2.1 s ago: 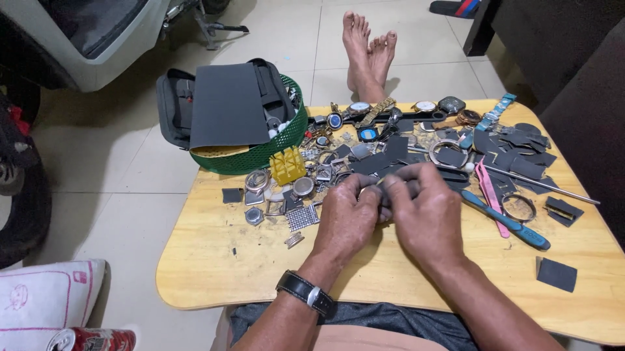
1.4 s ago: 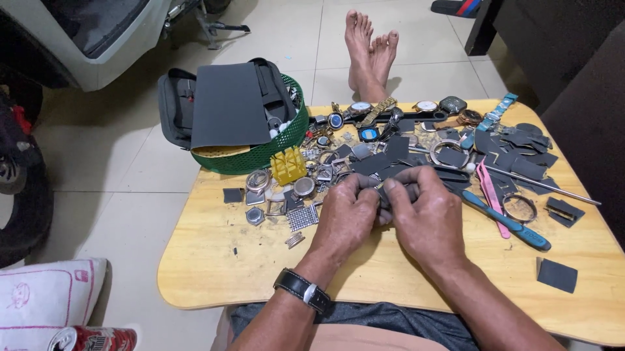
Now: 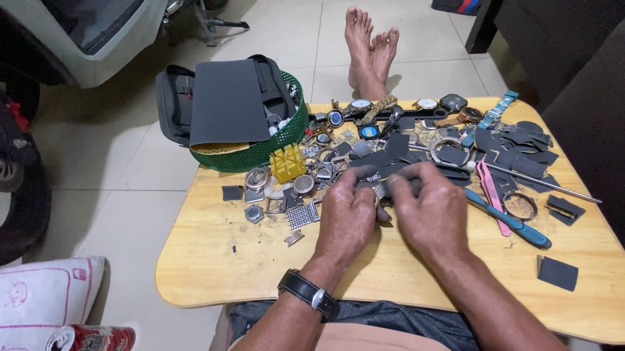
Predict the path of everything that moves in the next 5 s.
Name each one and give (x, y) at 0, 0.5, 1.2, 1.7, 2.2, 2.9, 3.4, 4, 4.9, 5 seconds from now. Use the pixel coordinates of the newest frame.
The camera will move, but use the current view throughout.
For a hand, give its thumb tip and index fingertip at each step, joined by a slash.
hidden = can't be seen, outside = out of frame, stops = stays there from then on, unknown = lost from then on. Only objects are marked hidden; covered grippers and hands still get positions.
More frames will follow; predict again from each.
left hand: (366, 195)/(377, 171) (359, 193)/(370, 169) (365, 193)/(370, 169) (364, 196)/(370, 172) (362, 192)/(365, 170) (370, 199)/(376, 169) (367, 197)/(373, 167) (366, 196)/(370, 166) (368, 198)/(367, 160) (369, 197)/(367, 161)

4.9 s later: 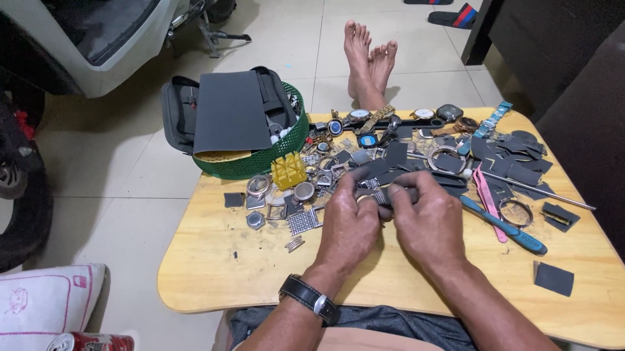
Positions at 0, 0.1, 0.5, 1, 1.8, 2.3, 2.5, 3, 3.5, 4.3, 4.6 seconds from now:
small folded dark sandpaper piece: (389, 192) (382, 199) (388, 189) (392, 189) (386, 188) (387, 189) (381, 194) (384, 192) (394, 189) (399, 183) (393, 185)
left hand: (366, 204)/(365, 167) (367, 203)/(365, 168) (366, 204)/(370, 170) (375, 207)/(379, 168) (372, 202)/(365, 168) (371, 201)/(363, 170) (371, 200)/(363, 172) (369, 209)/(374, 175) (379, 210)/(384, 173) (382, 209)/(397, 193) (386, 203)/(398, 190)
right hand: (401, 191)/(397, 184) (389, 198)/(387, 189) (396, 189)/(395, 183) (400, 189)/(400, 183) (395, 187)/(395, 179) (392, 189)/(395, 180) (388, 195)/(390, 186) (390, 193)/(389, 184) (404, 189)/(408, 173) (408, 184)/(411, 166) (395, 186)/(392, 171)

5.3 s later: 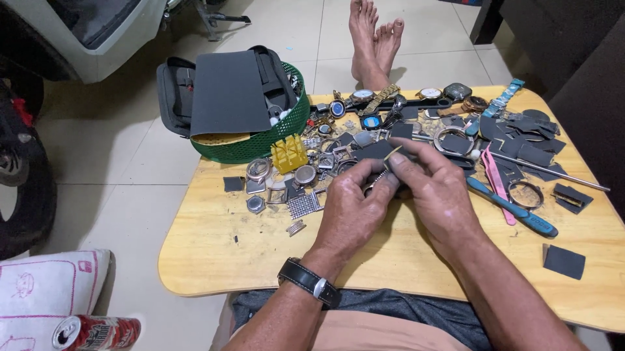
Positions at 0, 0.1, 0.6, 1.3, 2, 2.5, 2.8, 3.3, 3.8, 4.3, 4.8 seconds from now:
silver metal-band wristwatch: (379, 179) (385, 176) (388, 171) (387, 169) (393, 177) (394, 178) (396, 180) (396, 178) (390, 174) stops
small folded dark sandpaper piece: (393, 159) (398, 155) (389, 164) (394, 159) (406, 156) (404, 157) (407, 155) (409, 157) (402, 165) (396, 163) (397, 159)
left hand: (395, 181)/(404, 171) (395, 182)/(402, 171) (383, 184)/(396, 184) (384, 183)/(398, 182) (387, 187)/(402, 182) (387, 187)/(402, 182) (390, 190)/(404, 183) (388, 189)/(401, 179) (383, 184)/(397, 181) (383, 183)/(397, 182) (388, 183)/(401, 183)
right hand: (389, 159)/(389, 140) (397, 156)/(401, 140) (379, 169)/(397, 137) (392, 165)/(406, 137) (404, 158)/(416, 139) (402, 161)/(417, 140) (404, 160)/(419, 142) (409, 162)/(422, 142) (401, 170)/(419, 140) (398, 165)/(402, 143) (399, 161)/(406, 139)

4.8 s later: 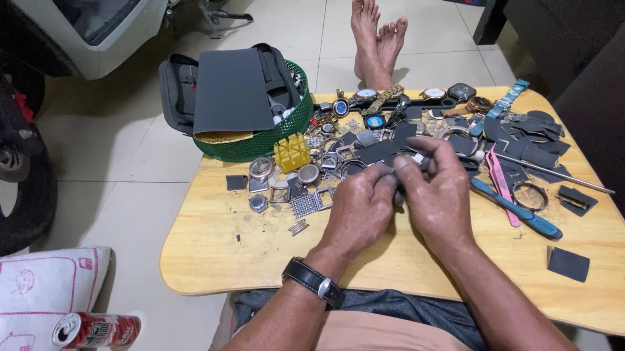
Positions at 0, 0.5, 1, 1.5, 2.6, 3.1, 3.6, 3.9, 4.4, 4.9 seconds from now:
silver metal-band wristwatch: (397, 174) (394, 173) (393, 171) (391, 168) (395, 169) (393, 166) (390, 165) (385, 166) stops
small folded dark sandpaper piece: (400, 159) (398, 158) (392, 160) (394, 155) (405, 152) (394, 158) (386, 159) (384, 157) (388, 155) (393, 154)
left hand: (391, 183)/(405, 183) (383, 181)/(399, 179) (380, 181)/(396, 181) (383, 180)/(398, 181) (391, 182)/(402, 181) (385, 179)/(398, 181) (384, 183)/(400, 179) (387, 186)/(400, 175) (386, 182)/(376, 152) (380, 177)/(374, 154)
right hand: (403, 161)/(410, 139) (400, 163)/(415, 141) (391, 164)/(409, 137) (393, 157)/(398, 147) (400, 153)/(412, 139) (397, 158)/(413, 134) (383, 160)/(398, 136) (384, 158)/(391, 138) (388, 156)/(397, 139) (391, 152)/(408, 132)

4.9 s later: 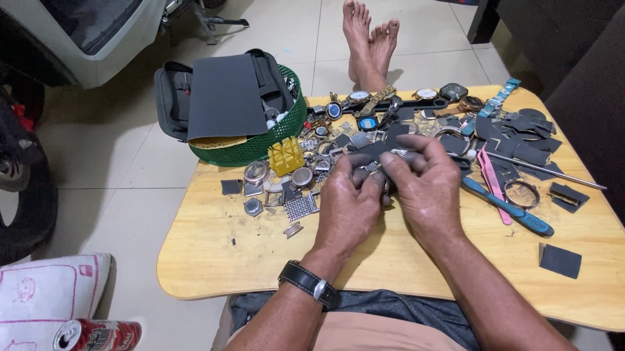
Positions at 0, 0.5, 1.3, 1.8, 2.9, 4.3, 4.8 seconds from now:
silver metal-band wristwatch: (375, 169) (374, 171) (382, 178) (378, 176) (386, 181) (391, 180) (396, 179)
small folded dark sandpaper piece: (386, 156) (387, 156) (385, 161) (384, 162) (397, 158) (404, 157) (403, 156)
left hand: (373, 180)/(367, 157) (377, 179)/(370, 153) (375, 179)/(375, 169) (368, 175)/(370, 166) (373, 180)/(377, 165) (397, 191)/(400, 185) (390, 186)/(397, 187)
right hand: (383, 154)/(400, 134) (387, 158)/(400, 144) (385, 162)/(393, 139) (387, 163)/(398, 140) (394, 159)/(407, 139) (401, 158)/(417, 139) (405, 158)/(418, 141)

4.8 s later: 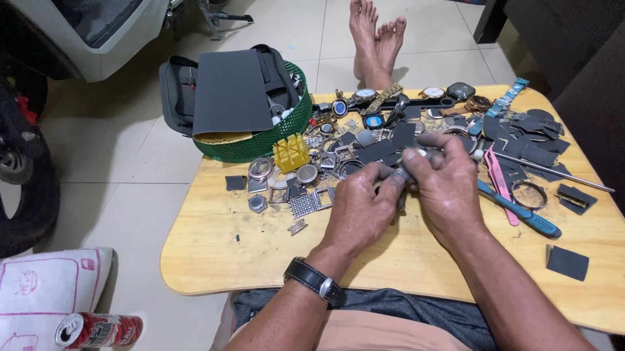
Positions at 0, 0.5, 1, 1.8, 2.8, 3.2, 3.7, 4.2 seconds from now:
silver metal-band wristwatch: (401, 175) (404, 176) (395, 170) (394, 166) (394, 171) (392, 167) (399, 176) (391, 174)
small folded dark sandpaper piece: (408, 153) (410, 150) (402, 159) (387, 161) (393, 160) (390, 162) (410, 152) (402, 155)
right hand: (410, 155)/(423, 137) (413, 151)/(425, 140) (396, 158)/(409, 141) (383, 164)/(405, 139) (388, 162)/(410, 135) (390, 165)/(409, 134) (408, 151)/(422, 134) (405, 154)/(428, 135)

